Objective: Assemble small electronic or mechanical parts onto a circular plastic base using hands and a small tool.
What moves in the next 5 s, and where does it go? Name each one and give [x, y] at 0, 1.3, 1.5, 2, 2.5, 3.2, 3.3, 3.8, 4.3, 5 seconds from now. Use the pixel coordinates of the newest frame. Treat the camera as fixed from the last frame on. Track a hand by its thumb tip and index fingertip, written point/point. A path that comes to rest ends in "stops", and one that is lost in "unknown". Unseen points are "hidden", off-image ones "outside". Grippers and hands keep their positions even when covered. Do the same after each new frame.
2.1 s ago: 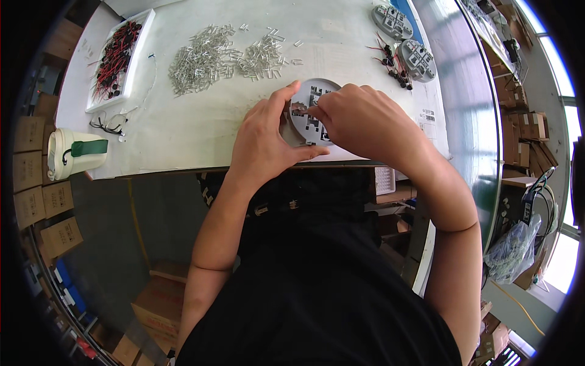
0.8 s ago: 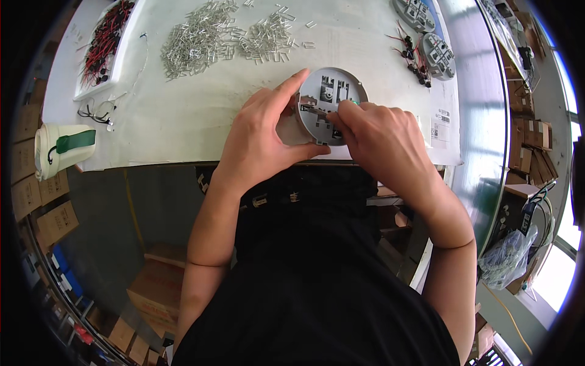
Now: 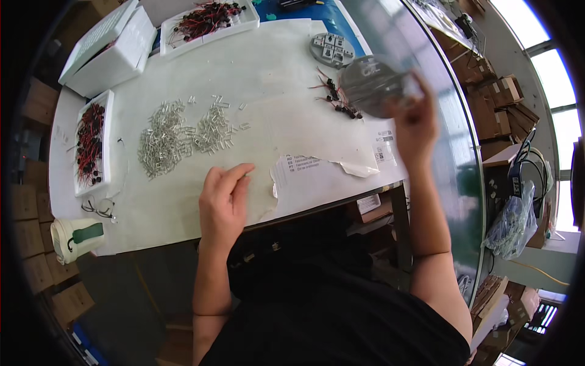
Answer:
round gray plastic base: [373, 87] [471, 166] stops
metal tweezers: hidden [273, 91] [239, 93] [238, 95] [287, 69] [274, 121] [272, 123] [277, 109] [292, 103] [286, 107]
small green tool: hidden hidden hidden hidden hidden hidden hidden hidden [229, 163] [250, 152]
left hand: [246, 181]/[247, 167] [273, 186]/[260, 147] [275, 193]/[260, 152] [279, 185]/[265, 140] [280, 191]/[257, 141] [283, 192]/[257, 144] [285, 194]/[259, 145] [283, 192]/[257, 140] [260, 168]/[243, 143] [271, 148]/[263, 140]
right hand: [394, 105]/[408, 80] [270, 110]/[263, 103] [251, 107]/[249, 102] [251, 107]/[251, 99] [272, 97]/[279, 96] [270, 134]/[285, 131] [270, 137]/[286, 134] [270, 130]/[283, 129] [275, 115]/[282, 126] [277, 115]/[285, 119]

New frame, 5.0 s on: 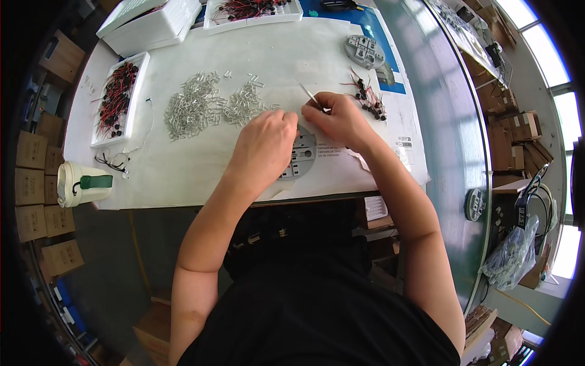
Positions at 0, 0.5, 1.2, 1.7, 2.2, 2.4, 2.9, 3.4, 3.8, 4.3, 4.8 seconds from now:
metal tweezers: [314, 100] [361, 80] [370, 64] [341, 111] [331, 135] [336, 132] [337, 137] [312, 150] [340, 137] [318, 115] [306, 149]
small green tool: [277, 131] [291, 128] [286, 126] [286, 126] [286, 126] [286, 126] [286, 126] [286, 126] [286, 126] hidden hidden
black buzzer with red wires: hidden [364, 88] [358, 71] [305, 123] [300, 140] [298, 145] [302, 145] [304, 152] [307, 153] hidden hidden
left hand: [295, 134]/[289, 126] [296, 139]/[288, 114] [295, 140]/[285, 112] [293, 137]/[286, 113] [286, 148]/[287, 140] [284, 147]/[288, 145] [289, 146]/[293, 149] [292, 154]/[287, 151] [295, 153]/[290, 146] [301, 168]/[294, 120] [294, 183]/[275, 126]
right hand: [306, 105]/[312, 111] [359, 79]/[367, 78] [353, 71]/[357, 69] [301, 132]/[304, 115] [308, 137]/[298, 136] [301, 148]/[296, 136] [305, 156]/[301, 139] [316, 153]/[308, 143] [318, 130]/[315, 137] [330, 106]/[301, 129] [312, 151]/[326, 156]

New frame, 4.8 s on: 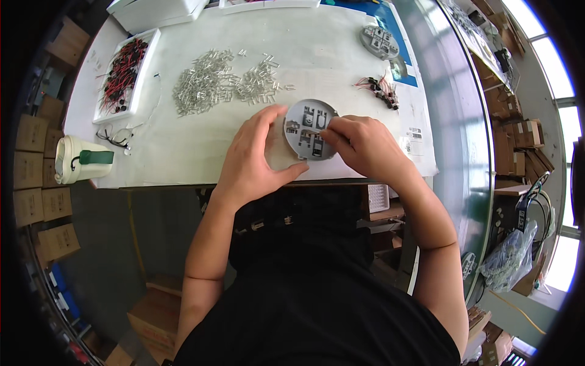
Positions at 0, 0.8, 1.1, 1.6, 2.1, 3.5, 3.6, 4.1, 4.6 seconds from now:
round gray plastic base: [312, 130] [311, 130] [311, 130] [310, 130] [308, 132] [304, 133] [306, 132] [464, 106] [479, 152]
metal tweezers: [318, 131] [309, 134] [309, 137] [308, 132] [305, 129] [305, 128] [312, 123] [365, 79] [398, 55]
left hand: [304, 166]/[289, 105] [304, 165]/[297, 102] [304, 164]/[297, 103] [307, 164]/[297, 102] [307, 164]/[297, 103] [302, 160]/[296, 102] [298, 156]/[292, 105] [273, 132]/[276, 126] [282, 136]/[281, 126]
right hand: [324, 134]/[337, 139] [316, 135]/[331, 139] [314, 135]/[329, 138] [314, 135]/[326, 137] [324, 133]/[325, 134] [318, 131]/[328, 128] [316, 136]/[325, 126] [478, 114]/[476, 115] [397, 64]/[400, 61]

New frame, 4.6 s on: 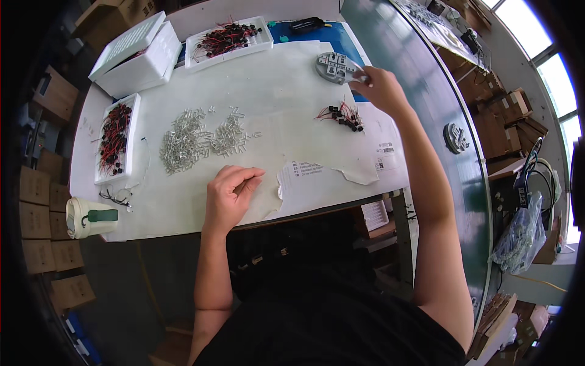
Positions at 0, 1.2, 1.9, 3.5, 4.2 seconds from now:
round gray plastic base: [337, 68] [264, 177] [271, 174] [288, 175] [288, 175]
metal tweezers: [362, 73] [270, 104] [292, 122] [295, 120] [295, 118]
small green tool: hidden [268, 166] [267, 164] [278, 149] [291, 146]
left hand: [261, 178]/[260, 169] [286, 199]/[269, 158] [289, 196]/[266, 157] [280, 155]/[276, 145] [293, 152]/[289, 143]
right hand: [362, 83]/[365, 79] [269, 123]/[271, 117] [287, 141]/[295, 139] [285, 128]/[292, 139] [287, 123]/[291, 134]

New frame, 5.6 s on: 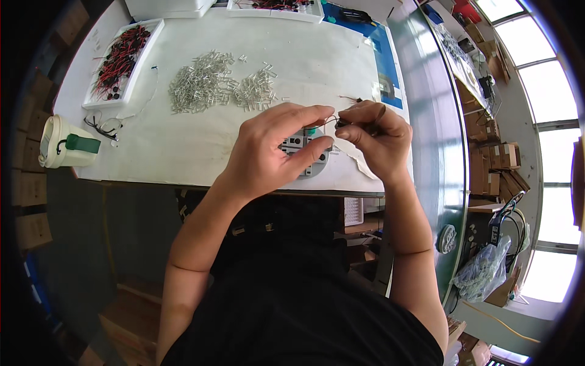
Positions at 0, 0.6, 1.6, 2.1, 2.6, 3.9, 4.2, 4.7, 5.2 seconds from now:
metal tweezers: [377, 117] [368, 134] [336, 156] [319, 161] [329, 160] [351, 150] [420, 131] [302, 153] [293, 150]
black buzzer with red wires: [341, 123] [328, 136] [320, 156] hidden hidden hidden hidden hidden hidden
left hand: [322, 138]/[328, 108] [317, 138]/[318, 131] [305, 160]/[297, 159] [303, 149]/[302, 130] [306, 153]/[305, 124] [313, 169]/[319, 117] [318, 175]/[314, 110] [298, 180]/[282, 117] [297, 179]/[282, 117]
right hand: [334, 130]/[342, 120] [327, 141]/[328, 131] [327, 160]/[324, 150] [327, 161]/[325, 152] [324, 165]/[325, 159] [348, 134]/[322, 154] [443, 122]/[391, 142] [310, 154]/[323, 158] [302, 153]/[317, 157]

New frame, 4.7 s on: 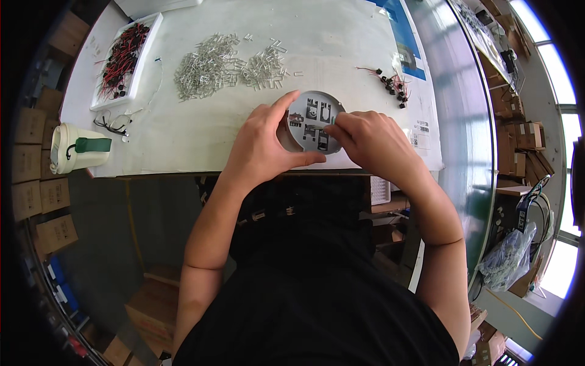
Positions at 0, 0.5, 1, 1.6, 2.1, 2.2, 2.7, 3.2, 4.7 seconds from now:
round gray plastic base: [316, 123] [317, 122] [316, 122] [315, 122] [320, 123] [327, 128] [488, 153] [488, 167] hidden
round gray plastic base: hidden hidden hidden hidden hidden hidden [445, 18] [445, 18] [309, 133]
metal tweezers: [322, 129] [312, 127] [303, 127] [303, 123] [448, 145] [462, 149] [502, 162] [478, 124] [350, 66]
small green tool: hidden hidden hidden hidden hidden hidden hidden [268, 114] [278, 91]
left hand: [319, 158]/[297, 92] [318, 158]/[297, 93] [321, 162]/[297, 94] [323, 162]/[296, 93] [302, 148]/[294, 105] [297, 135]/[295, 109] [275, 114]/[282, 107] [269, 116]/[275, 103] [304, 142]/[292, 91]
right hand: [330, 130]/[345, 134] [322, 129]/[338, 133] [312, 128]/[331, 136] [313, 125]/[333, 134] [328, 134]/[336, 136] [327, 149]/[336, 134] [496, 152]/[491, 153] [475, 124]/[478, 127] [336, 92]/[333, 84]

